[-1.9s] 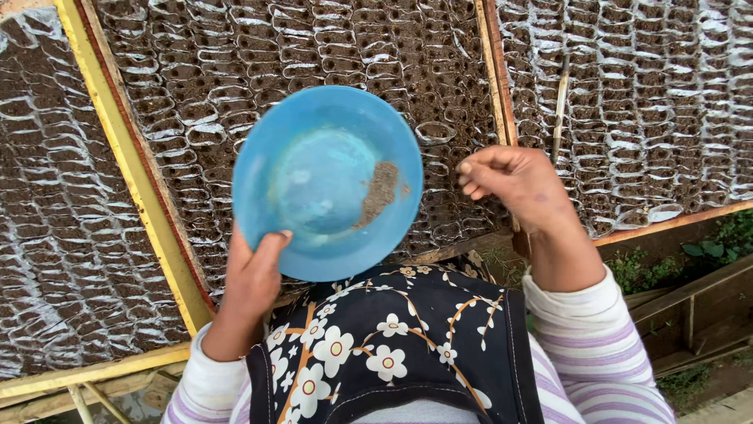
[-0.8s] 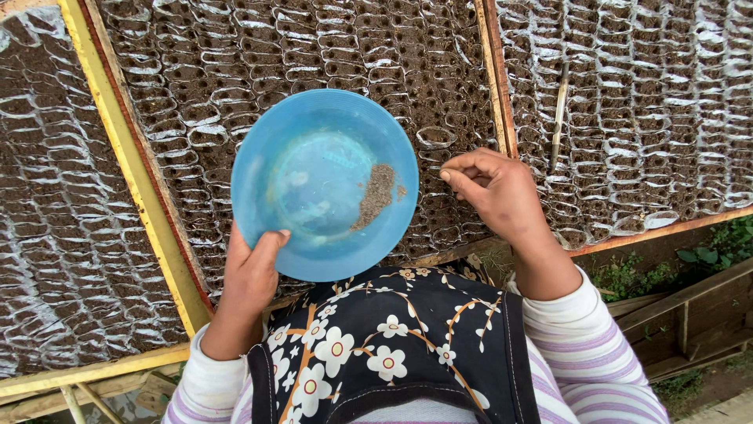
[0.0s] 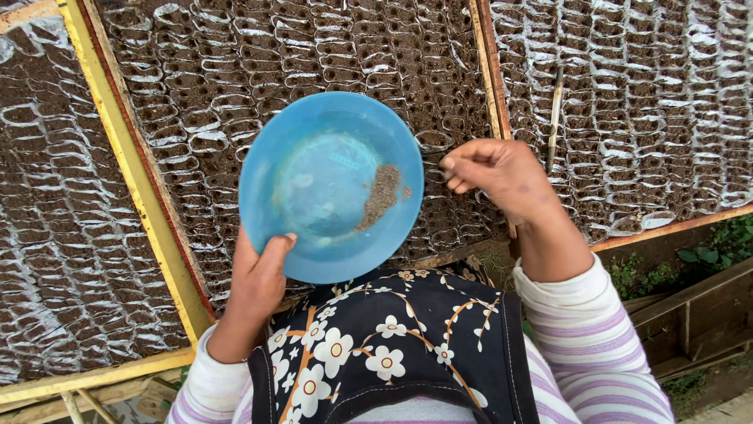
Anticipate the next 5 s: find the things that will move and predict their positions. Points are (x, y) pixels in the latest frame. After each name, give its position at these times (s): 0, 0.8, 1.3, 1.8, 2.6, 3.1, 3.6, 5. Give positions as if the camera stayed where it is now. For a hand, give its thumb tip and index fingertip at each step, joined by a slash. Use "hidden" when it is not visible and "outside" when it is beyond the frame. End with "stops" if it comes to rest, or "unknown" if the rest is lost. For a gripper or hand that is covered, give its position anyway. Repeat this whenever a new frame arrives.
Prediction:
blue plastic bowl with seeds: (331, 187) (311, 182) (328, 185) (337, 186) (310, 176) (322, 180) (343, 180) (314, 165)
left hand: (281, 237)/(282, 207) (272, 233)/(266, 208) (282, 233)/(280, 202) (297, 231)/(297, 210) (270, 228)/(262, 199) (280, 232)/(276, 196) (300, 226)/(302, 200) (275, 218)/(265, 187)
right hand: (452, 168)/(446, 165) (449, 166)/(447, 161) (438, 172)/(434, 165) (418, 193)/(422, 184) (453, 163)/(452, 155) (450, 165)/(447, 156) (425, 183)/(429, 178) (457, 130)/(456, 127)

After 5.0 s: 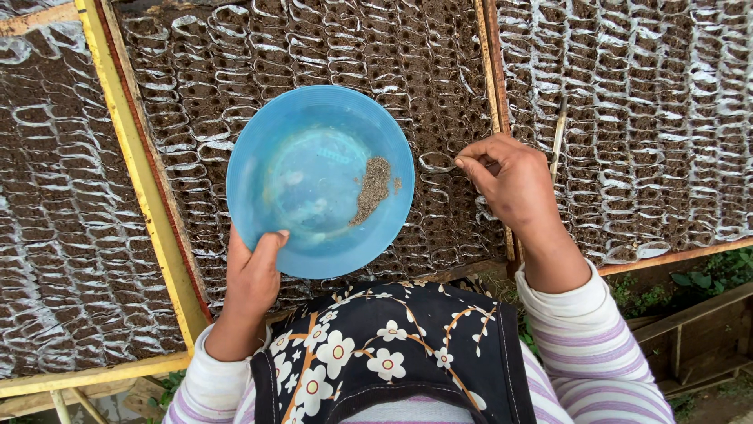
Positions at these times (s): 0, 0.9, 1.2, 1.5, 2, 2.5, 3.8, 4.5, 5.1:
blue plastic bowl with seeds: (320, 181) (329, 173) (300, 150) (293, 149) (283, 149) (283, 153) (348, 141) (304, 135) (313, 138)
left hand: (280, 232)/(271, 202) (291, 223)/(288, 193) (268, 218)/(256, 178) (254, 212)/(228, 170) (264, 207)/(260, 206) (265, 210)/(261, 210) (313, 191)/(293, 158) (274, 198)/(252, 160) (282, 199)/(264, 163)
right hand: (462, 155)/(461, 152) (427, 171)/(422, 167) (469, 127)/(466, 122) (463, 135)/(456, 131) (484, 119)/(480, 112) (450, 150)/(445, 138) (430, 132)/(438, 126) (452, 129)/(446, 130) (450, 132)/(445, 131)

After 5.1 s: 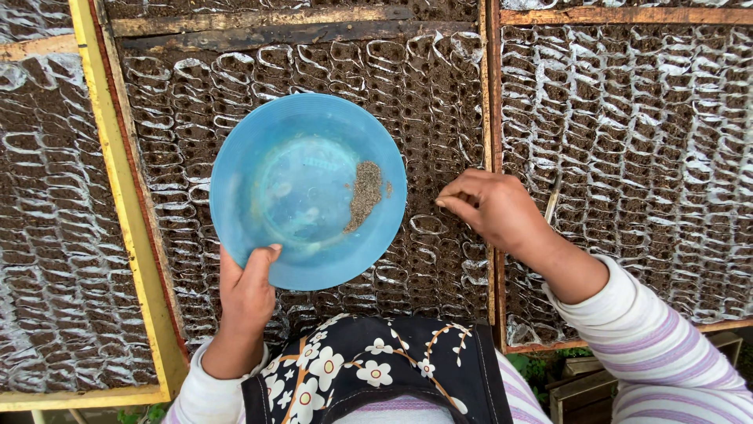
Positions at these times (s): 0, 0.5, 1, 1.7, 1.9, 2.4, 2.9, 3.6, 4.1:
blue plastic bowl with seeds: (308, 192) (327, 199) (320, 197) (297, 193) (298, 194) (313, 200) (323, 203) (297, 193) (318, 205)
left hand: (271, 252)/(255, 214) (286, 252)/(280, 221) (277, 255)/(269, 223) (262, 253)/(246, 219) (263, 254)/(248, 218) (272, 256)/(261, 214) (281, 258)/(276, 222) (258, 257)/(244, 223) (278, 260)/(269, 215)
right hand: (446, 201)/(442, 197) (413, 209)/(414, 202) (426, 194)/(420, 190) (435, 189)/(432, 186) (437, 189)/(435, 185) (422, 203)/(416, 196) (412, 199)/(408, 194) (436, 183)/(432, 179) (412, 203)/(410, 196)

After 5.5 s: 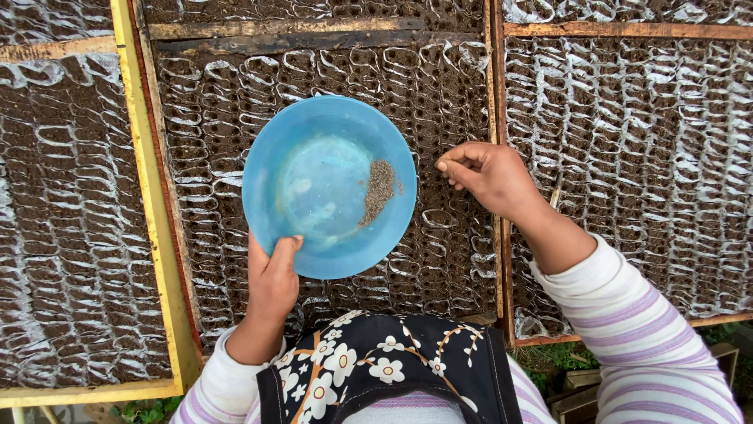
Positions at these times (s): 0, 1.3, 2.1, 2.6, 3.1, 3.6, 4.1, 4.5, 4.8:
blue plastic bowl with seeds: (329, 187) (326, 186) (310, 182) (314, 184) (329, 188) (338, 192) (319, 183) (301, 176) (300, 176)
left hand: (296, 241)/(284, 204) (292, 235)/(283, 195) (278, 236)/(263, 201) (282, 236)/(269, 203) (291, 240)/(284, 203) (295, 240)/(288, 197) (281, 233)/(272, 197) (266, 232)/(252, 196) (269, 229)/(252, 194)
right hand: (446, 168)/(442, 166) (457, 155)/(452, 152) (448, 151)/(444, 147) (447, 147)/(442, 144) (422, 183)/(417, 174) (415, 191)/(416, 188) (460, 145)/(453, 142) (446, 155)/(443, 151) (445, 158)/(442, 155)

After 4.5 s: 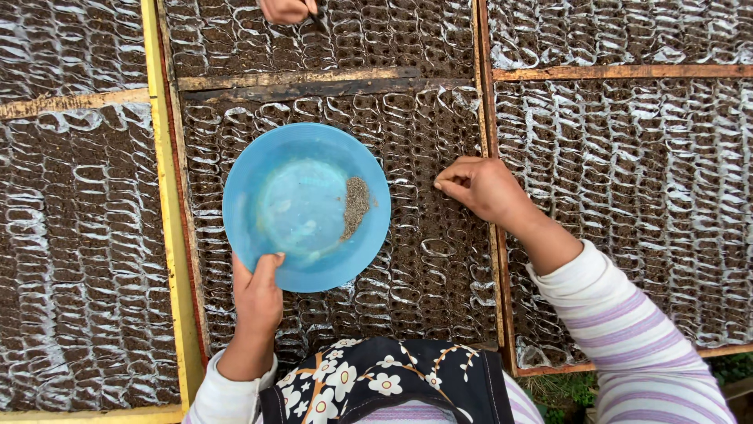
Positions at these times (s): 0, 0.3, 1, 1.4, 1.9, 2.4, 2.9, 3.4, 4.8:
blue plastic bowl with seeds: (307, 207) (307, 207) (340, 212) (348, 216) (348, 219) (338, 216) (301, 207) (301, 208) (278, 196)
left hand: (274, 259)/(262, 226) (277, 257)/(263, 224) (302, 259)/(297, 228) (313, 261)/(312, 228) (313, 261)/(310, 228) (302, 258)/(293, 221) (261, 265)/(246, 233) (264, 263)/(250, 235) (262, 248)/(258, 247)
right hand: (442, 187)/(439, 183) (440, 190)/(438, 187) (421, 200)/(420, 189) (413, 213)/(420, 202) (418, 200)/(418, 196) (443, 188)/(437, 191) (447, 181)/(442, 180) (442, 172)/(438, 171) (573, 140)/(573, 130)

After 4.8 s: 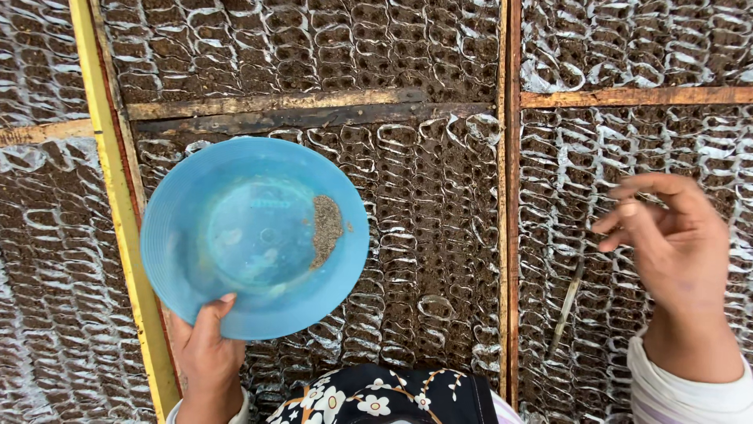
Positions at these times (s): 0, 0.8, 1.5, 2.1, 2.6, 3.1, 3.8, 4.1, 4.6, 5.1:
blue plastic bowl with seeds: (255, 238) (344, 248) (284, 230) (290, 229) (322, 235) (327, 237) (282, 224) (283, 224) (316, 228) (324, 230)
left hand: (237, 301)/(231, 302) (306, 309)/(289, 268) (263, 300)/(262, 301) (259, 299)/(266, 298) (291, 298)/(270, 255) (296, 302)/(270, 260) (262, 292)/(261, 299) (263, 291)/(263, 295) (286, 292)/(262, 252) (293, 295)/(266, 249)
right hand: (619, 205)/(621, 191) (429, 254)/(434, 249) (457, 219)/(450, 210) (443, 223)/(439, 211) (415, 239)/(418, 230) (414, 235)/(421, 227) (445, 209)/(441, 202) (445, 206)/(443, 198) (409, 227)/(410, 216) (404, 220)/(414, 218)

